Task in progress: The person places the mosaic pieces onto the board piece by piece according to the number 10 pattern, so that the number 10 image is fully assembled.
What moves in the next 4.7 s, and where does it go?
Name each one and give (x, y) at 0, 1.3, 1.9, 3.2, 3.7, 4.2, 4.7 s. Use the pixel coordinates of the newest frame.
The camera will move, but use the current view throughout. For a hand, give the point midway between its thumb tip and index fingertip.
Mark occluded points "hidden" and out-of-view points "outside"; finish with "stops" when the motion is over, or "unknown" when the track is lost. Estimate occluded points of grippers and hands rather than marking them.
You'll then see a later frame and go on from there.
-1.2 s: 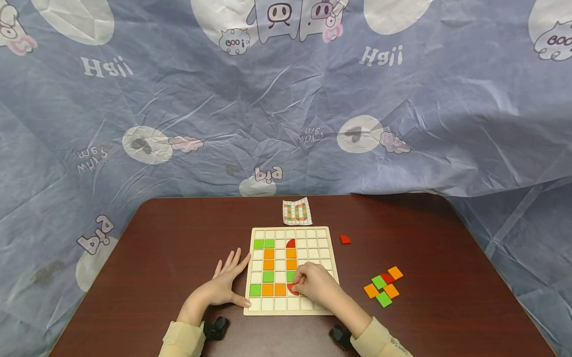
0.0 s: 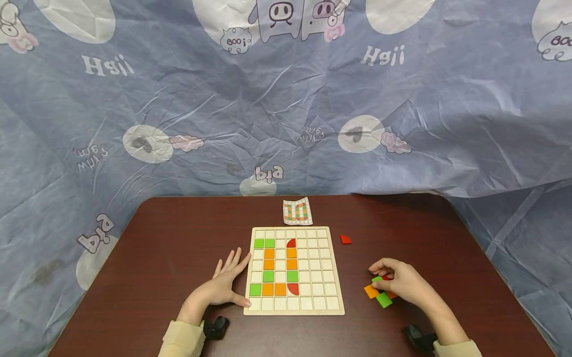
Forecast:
green square tile: (377, 281) (378, 277) (352, 264) (306, 289) stops
right hand: (376, 280) (378, 280) (353, 266) (309, 287) (311, 286) (334, 272) (380, 267)

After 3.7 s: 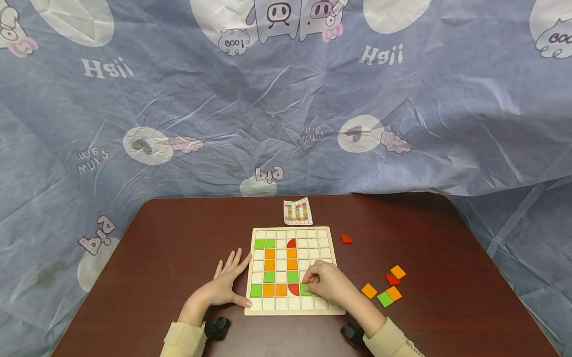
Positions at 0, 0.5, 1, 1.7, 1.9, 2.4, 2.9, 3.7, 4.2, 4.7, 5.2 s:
red quarter-circle tile: (392, 279) (392, 279) (392, 279) (392, 278) (391, 278) (388, 278) (357, 269) (318, 289) stops
right hand: (311, 286) (334, 272) (381, 266) (395, 279) (394, 280) (391, 281) (363, 272) (326, 289) (324, 288) (323, 288) (339, 272)

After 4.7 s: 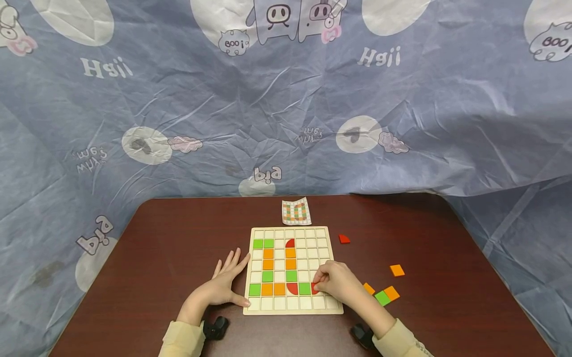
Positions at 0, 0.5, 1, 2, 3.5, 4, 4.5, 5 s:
orange square tile: (397, 270) (397, 270) (397, 270) (393, 268) (319, 270) (317, 276) stops
right hand: (322, 288) (337, 271) (392, 258) (400, 269) (325, 269) (322, 274) (322, 273) (339, 259)

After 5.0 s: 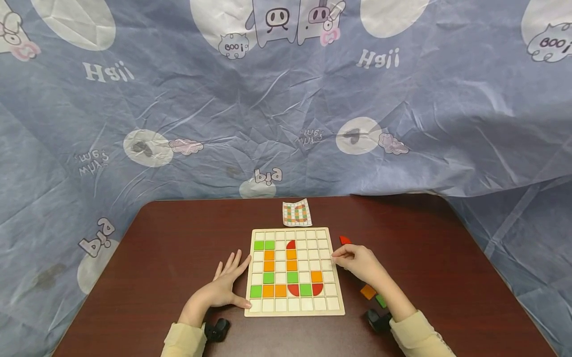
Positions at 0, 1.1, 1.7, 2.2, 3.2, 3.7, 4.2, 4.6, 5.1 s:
orange square tile: (368, 292) (367, 289) (365, 286) (363, 283) (320, 261) (315, 265) stops
right hand: (340, 260) (367, 290) (368, 291) (363, 289) (326, 259) (321, 262) (322, 264) (341, 260) (377, 272)

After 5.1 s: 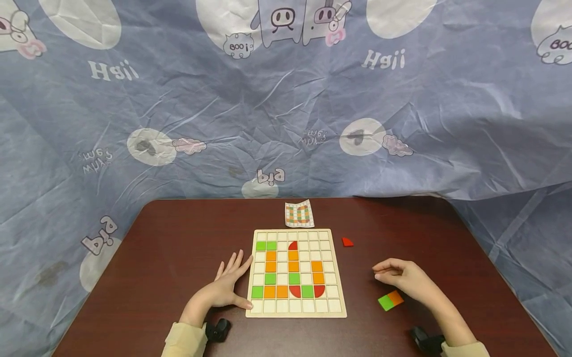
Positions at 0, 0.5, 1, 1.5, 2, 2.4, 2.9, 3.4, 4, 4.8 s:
orange square tile: (395, 297) (395, 296) (396, 295) (396, 295) (358, 262) (330, 253) (317, 254) stops
right hand: (380, 274) (395, 298) (395, 301) (393, 301) (358, 266) (336, 253) (323, 253) (321, 253) (322, 254) (351, 234)

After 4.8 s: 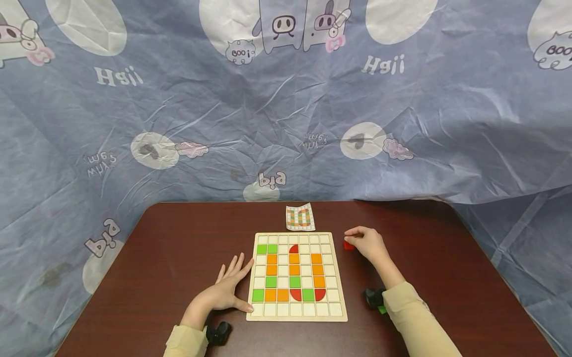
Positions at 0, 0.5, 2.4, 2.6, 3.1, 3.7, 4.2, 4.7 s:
red quarter-circle tile: (349, 246) (347, 242) (315, 248) stops
right hand: (352, 237) (350, 245) (321, 247) (321, 248) (331, 245) (368, 278) (382, 305) (380, 304)

